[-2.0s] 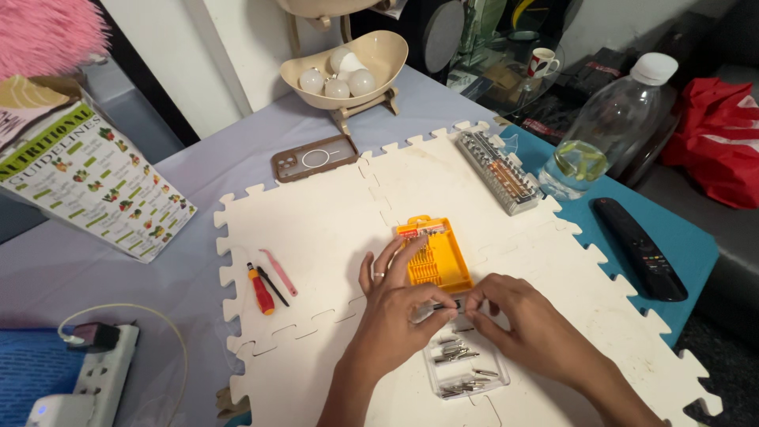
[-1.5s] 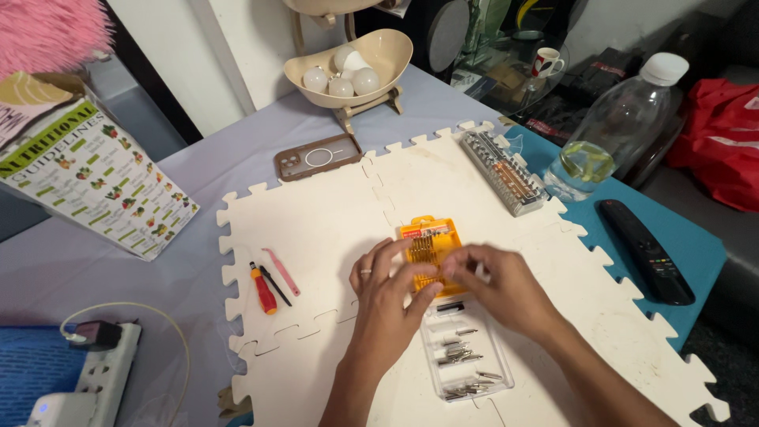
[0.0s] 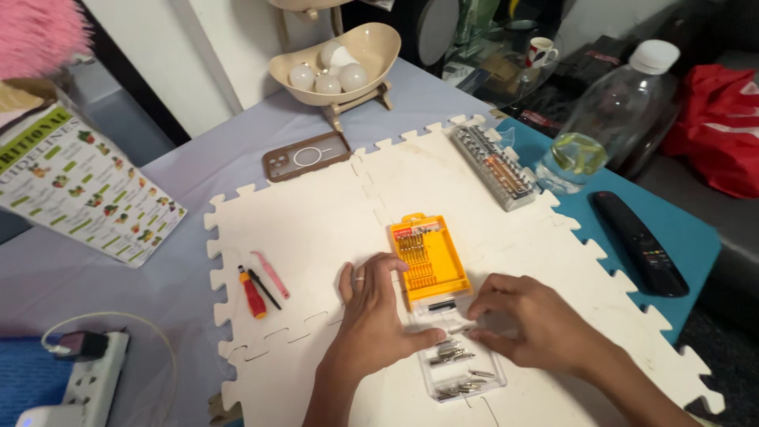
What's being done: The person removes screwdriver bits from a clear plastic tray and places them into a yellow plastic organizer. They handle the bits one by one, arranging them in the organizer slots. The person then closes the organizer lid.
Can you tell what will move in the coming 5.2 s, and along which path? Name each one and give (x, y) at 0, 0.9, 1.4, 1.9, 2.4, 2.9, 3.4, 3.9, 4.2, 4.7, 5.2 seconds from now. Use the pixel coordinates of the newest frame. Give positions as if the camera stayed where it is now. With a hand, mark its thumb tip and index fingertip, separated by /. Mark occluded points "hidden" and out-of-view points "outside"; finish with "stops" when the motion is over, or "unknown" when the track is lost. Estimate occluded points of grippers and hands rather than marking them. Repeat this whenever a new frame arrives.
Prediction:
small metal screwdriver bit: (459, 331) (444, 313) (416, 245) (418, 244) (419, 244) hidden hidden hidden hidden hidden hidden
small metal screwdriver bit: (438, 341) (438, 341) (438, 341) (438, 341) (438, 341) (438, 341) (446, 337) (447, 334) (439, 288) (403, 263) (404, 261)
left hand: (442, 341)/(398, 263) (445, 341)/(392, 262) (442, 340)/(395, 266) (435, 342)/(396, 268) (434, 342)/(397, 269) (430, 348)/(422, 336) (439, 356)/(435, 337) (439, 360)/(437, 337) (424, 321)/(415, 323) (413, 298)/(393, 270) (413, 298)/(392, 272)
right hand: (475, 339)/(469, 320) (459, 317)/(457, 309) (425, 250)/(427, 241) (425, 253)/(428, 242) (424, 251)/(428, 241) (463, 299)/(460, 297) (462, 344)/(453, 331) (463, 340)/(461, 324) (446, 290)/(451, 277) (410, 269)/(415, 255) (410, 268)/(417, 250)

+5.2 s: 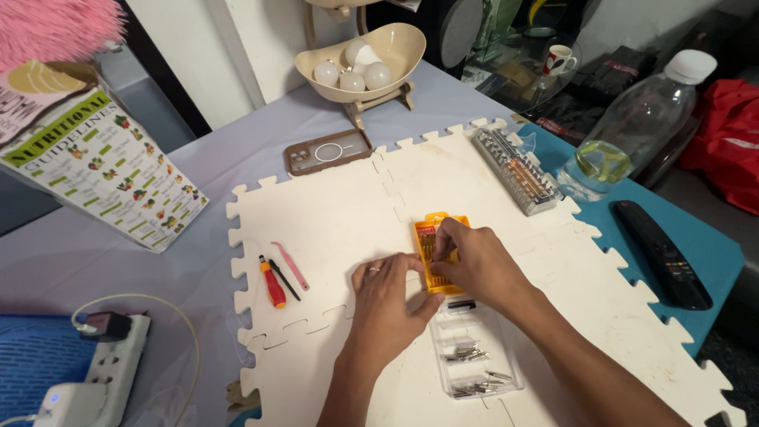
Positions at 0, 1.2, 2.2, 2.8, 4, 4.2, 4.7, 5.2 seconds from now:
small metal screwdriver bit: hidden hidden (484, 354) (483, 343) (432, 265) (431, 264) hidden hidden
small metal screwdriver bit: hidden hidden hidden hidden (495, 355) (495, 355) (493, 356) (471, 320)
left hand: (439, 299)/(419, 271) (446, 324)/(428, 276) (466, 363)/(432, 273) (475, 358)/(431, 271) (432, 289)/(428, 281) stops
right hand: (436, 269)/(444, 252) (500, 359)/(471, 342) (498, 362)/(494, 344) (496, 351)/(486, 335) (438, 270)/(442, 259) (438, 272)/(442, 261) (495, 364)/(496, 351) (504, 330)/(501, 319)

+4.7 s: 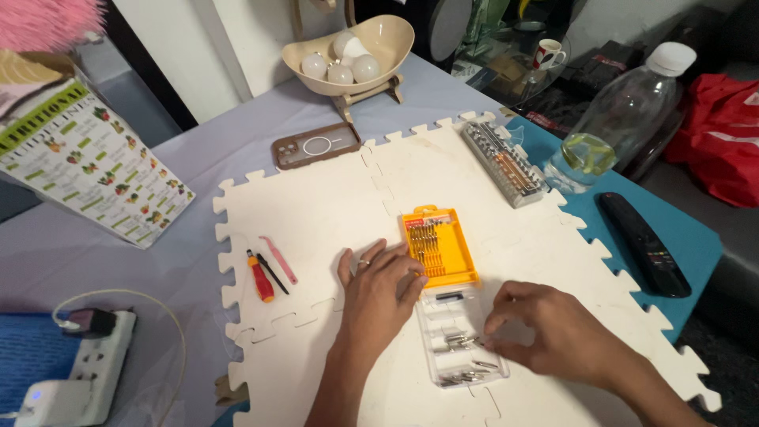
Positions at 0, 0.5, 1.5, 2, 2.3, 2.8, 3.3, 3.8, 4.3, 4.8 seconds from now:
small metal screwdriver bit: (480, 343) (458, 309) (422, 254) (423, 255) hidden hidden hidden hidden hidden hidden
small metal screwdriver bit: hidden hidden hidden hidden hidden (471, 341) (457, 296) (434, 264) (427, 253) (427, 252)
left hand: (421, 283)/(416, 275) (422, 283)/(418, 276) (418, 279)/(421, 269) (418, 279)/(420, 271) (430, 298)/(419, 267) (453, 348)/(416, 263) (446, 305)/(438, 290) (424, 272)/(421, 271) (416, 278)/(408, 264) (415, 278)/(409, 266)
right hand: (482, 351)/(483, 338) (491, 317)/(488, 306) (429, 259)/(433, 249) (427, 261)/(445, 247) (459, 288)/(459, 279) (490, 347)/(482, 333) (471, 310)/(468, 294) (442, 266)/(436, 259) (437, 258)/(437, 252) (434, 260)/(436, 246)

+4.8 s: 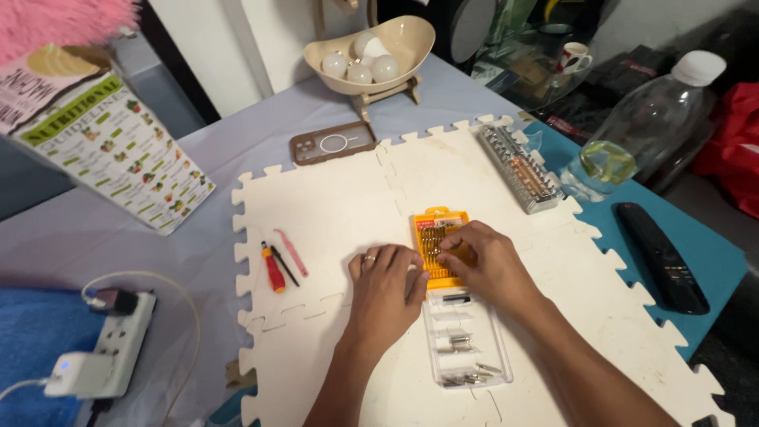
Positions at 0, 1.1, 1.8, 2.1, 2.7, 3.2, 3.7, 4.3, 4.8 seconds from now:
small metal screwdriver bit: hidden hidden (472, 340) (474, 334) (452, 273) (446, 250) (439, 253) stops
left hand: (423, 276)/(418, 264) (454, 353)/(450, 332) (461, 348)/(447, 323) (469, 351)/(450, 324) (452, 284)/(446, 284) (436, 278)/(428, 276) (437, 282)/(427, 281) stops
right hand: (443, 260)/(446, 247) (449, 269)/(449, 253) (492, 349)/(479, 335) (496, 346)/(479, 331) (462, 280)/(454, 273) (453, 257)/(451, 249) (450, 260)/(453, 253) stops

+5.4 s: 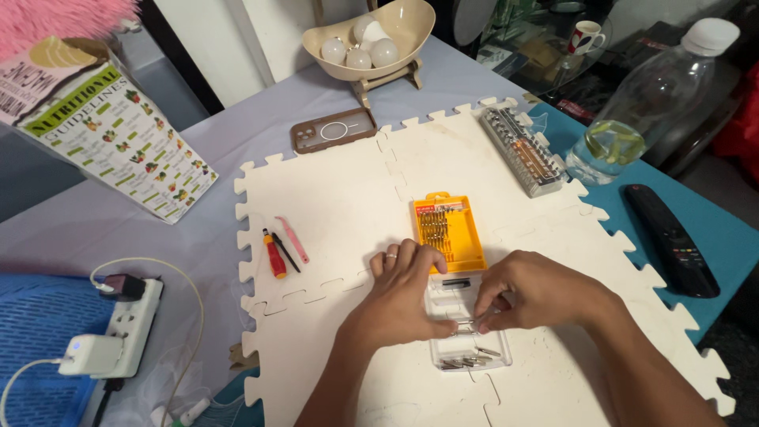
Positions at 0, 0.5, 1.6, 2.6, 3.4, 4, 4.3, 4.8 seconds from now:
small metal screwdriver bit: (466, 321) (476, 310) (442, 238) hidden hidden hidden hidden hidden
small metal screwdriver bit: hidden hidden (469, 331) (474, 331) (467, 281) (453, 257) (455, 239) (450, 236)
left hand: (450, 334)/(438, 271) (470, 330)/(456, 293) (428, 268)/(420, 262) (457, 341)/(431, 262) (467, 289)/(458, 286) (452, 272)/(443, 275) (434, 267)/(427, 264) (433, 274)/(415, 268)
right hand: (486, 333)/(474, 319) (498, 318)/(482, 306) (450, 245)/(454, 233) (494, 335)/(476, 324) (479, 292)/(467, 279) (459, 266)/(456, 249) (459, 245)/(463, 234) (457, 245)/(457, 227)

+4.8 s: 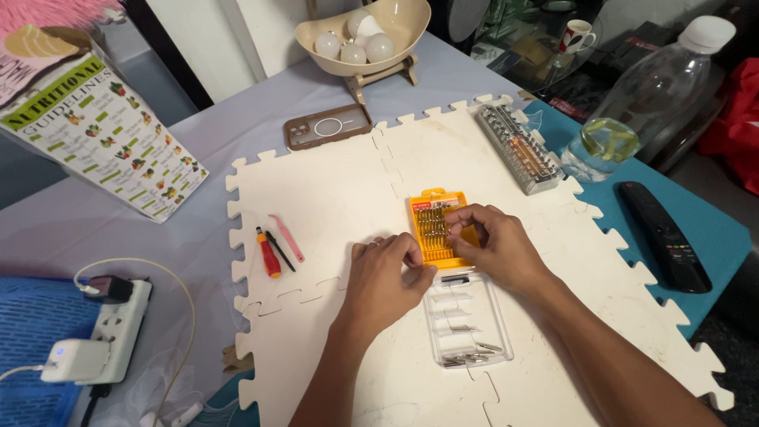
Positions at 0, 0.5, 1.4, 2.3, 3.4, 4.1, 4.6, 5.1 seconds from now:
small metal screwdriver bit: (447, 232) (453, 234) (464, 236) hidden hidden hidden (457, 226) (456, 233)
small metal screwdriver bit: (461, 327) (461, 327) (477, 316) (450, 252) (447, 234) (446, 234) hidden hidden
left hand: (430, 271)/(412, 265) (450, 340)/(440, 314) (461, 329)/(457, 295) (445, 261)/(444, 262) (439, 282)/(414, 254) stops
right hand: (454, 241)/(453, 223) (470, 242)/(469, 229) (493, 327)/(482, 314) (460, 258)/(457, 252) (451, 241)/(453, 227) (450, 241)/(459, 221) (462, 237)/(459, 225) (464, 242)/(461, 223)

